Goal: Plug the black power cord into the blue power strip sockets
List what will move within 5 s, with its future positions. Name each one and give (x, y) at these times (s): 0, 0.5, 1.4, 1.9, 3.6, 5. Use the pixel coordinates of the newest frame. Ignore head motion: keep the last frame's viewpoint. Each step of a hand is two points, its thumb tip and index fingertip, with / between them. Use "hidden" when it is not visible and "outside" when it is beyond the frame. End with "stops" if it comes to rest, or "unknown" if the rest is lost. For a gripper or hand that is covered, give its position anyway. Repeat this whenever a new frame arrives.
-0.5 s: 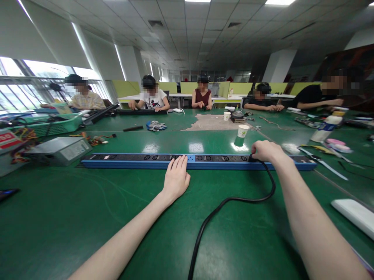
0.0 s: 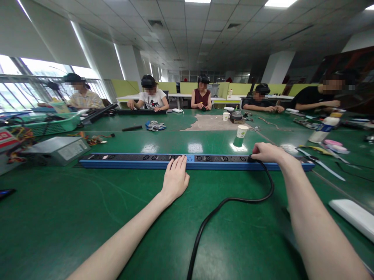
black power cord with plug: (227, 200) (230, 200) (275, 212) (276, 213) (296, 218) hidden
right hand: (252, 157)/(255, 154) (259, 146)/(265, 145) (285, 155)/(289, 153) (280, 156)/(284, 154) (292, 156)/(295, 153) unknown

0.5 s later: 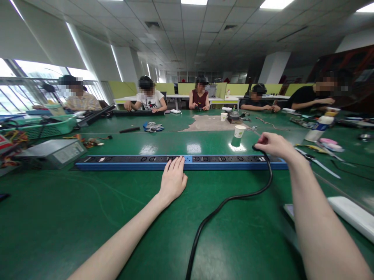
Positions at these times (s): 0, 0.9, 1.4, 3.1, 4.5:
black power cord with plug: (228, 199) (273, 210) (273, 211) (293, 216) hidden
right hand: (256, 146)/(260, 144) (281, 154)/(284, 152) (276, 155)/(280, 153) (287, 154)/(290, 152) unknown

